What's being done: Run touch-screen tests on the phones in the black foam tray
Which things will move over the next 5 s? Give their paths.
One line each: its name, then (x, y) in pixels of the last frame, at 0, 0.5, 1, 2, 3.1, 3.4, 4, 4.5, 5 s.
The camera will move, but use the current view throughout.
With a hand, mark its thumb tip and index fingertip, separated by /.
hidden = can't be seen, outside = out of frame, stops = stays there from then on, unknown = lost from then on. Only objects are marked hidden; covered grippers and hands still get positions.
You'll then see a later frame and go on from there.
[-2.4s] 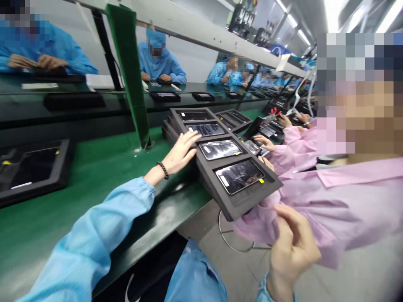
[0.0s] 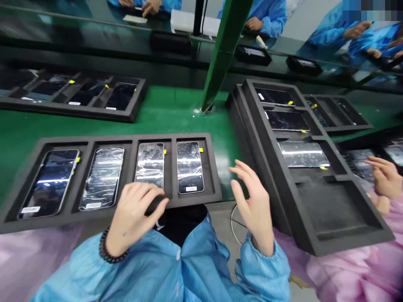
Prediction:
black foam tray with four phones: (125, 174) (122, 174) (143, 187) stops
left hand: (163, 195)/(162, 194) (163, 166)/(165, 160) (166, 163)/(165, 165) (151, 192)/(164, 175) (156, 183)/(170, 165) (163, 185)/(173, 166) (157, 175)/(164, 161) (165, 175)/(171, 160) (172, 175)/(177, 162)
right hand: (233, 181)/(227, 170) (209, 167)/(199, 159) (209, 167)/(197, 161) (222, 189)/(217, 174) (215, 182)/(210, 170) (217, 180)/(213, 167) (213, 173)/(206, 170) (209, 172)/(204, 163) (221, 175)/(216, 166)

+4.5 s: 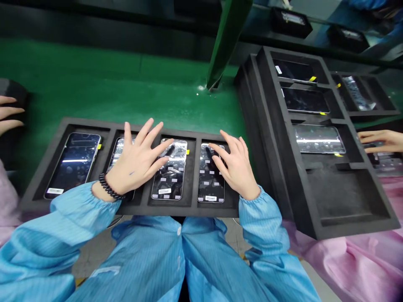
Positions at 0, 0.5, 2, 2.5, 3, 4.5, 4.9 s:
left hand: (167, 156)/(173, 141) (174, 157)/(180, 144) (156, 173)/(166, 155) (142, 185)/(158, 167) (153, 184)/(163, 168) (150, 189)/(162, 172) (161, 200)/(174, 180)
right hand: (213, 155)/(208, 146) (225, 159)/(220, 150) (218, 182)/(210, 174) (217, 184)/(210, 173) (232, 190)/(222, 180) (214, 202)/(204, 196) (220, 196)/(209, 189)

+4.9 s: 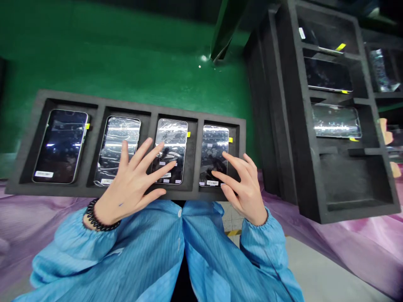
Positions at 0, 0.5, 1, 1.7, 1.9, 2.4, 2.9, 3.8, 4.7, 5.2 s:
left hand: (162, 185)/(174, 164) (180, 143)/(186, 127) (124, 182)/(144, 152) (142, 208)/(156, 174) (152, 189)/(164, 163) (149, 177)/(164, 152) (153, 168)/(166, 146) (179, 138)/(187, 126) (177, 136)/(186, 126) (181, 138)/(187, 127)
right hand: (224, 181)/(212, 173) (231, 174)/(221, 169) (217, 192)/(207, 187) (175, 199)/(169, 184) (172, 197)/(168, 182) (232, 153)/(223, 146) (221, 180)/(220, 153) (213, 139)/(207, 131) (212, 136)/(206, 130) (207, 139)/(203, 131)

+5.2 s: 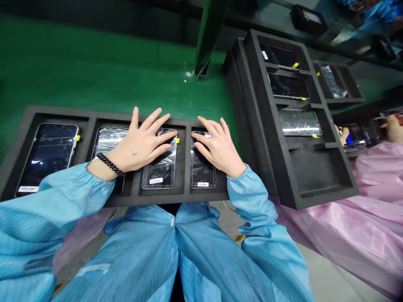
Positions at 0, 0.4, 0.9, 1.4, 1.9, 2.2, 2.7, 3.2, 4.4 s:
left hand: (171, 144)/(176, 133) (154, 144)/(159, 134) (159, 148)/(159, 136) (159, 165)/(155, 146) (155, 190)/(151, 165) (157, 201)/(150, 175) (153, 215)/(146, 190) (152, 215)/(147, 191) (166, 216)/(162, 188)
right hand: (195, 143)/(192, 137) (211, 142)/(208, 137) (216, 142)/(212, 139) (215, 158)/(211, 152) (216, 175)/(211, 168) (217, 184)/(211, 178) (216, 194)/(212, 189) (216, 192)/(214, 195) (207, 195)/(199, 188)

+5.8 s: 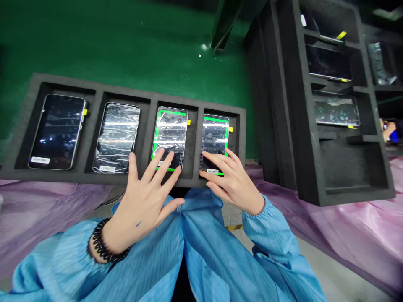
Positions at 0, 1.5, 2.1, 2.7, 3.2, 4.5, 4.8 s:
left hand: (186, 197)/(182, 169) (175, 116)/(179, 113) (180, 129)/(186, 117) (179, 125)/(188, 112) (156, 114)/(165, 107) (152, 97)/(157, 92) (154, 98)/(158, 94)
right hand: (207, 182)/(201, 176) (212, 118)/(204, 118) (210, 123)/(204, 122) (210, 123)/(204, 121) (209, 123)/(204, 121) (240, 144)/(230, 140) (233, 130)/(228, 121)

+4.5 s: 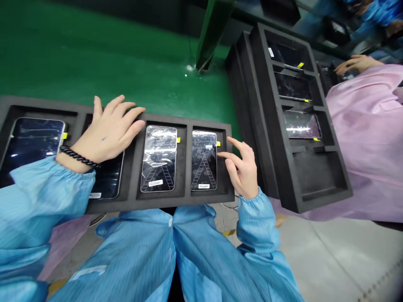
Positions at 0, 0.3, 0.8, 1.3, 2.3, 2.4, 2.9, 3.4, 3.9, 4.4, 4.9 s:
right hand: (227, 159)/(217, 155) (220, 145)/(215, 136) (216, 154)/(208, 148) (209, 173)/(200, 168) (201, 144)/(196, 137) (197, 140)/(193, 133) (200, 152)/(196, 144) (208, 169)/(201, 164) (216, 187)/(207, 179) (223, 186)/(216, 193) (179, 141)/(177, 134)

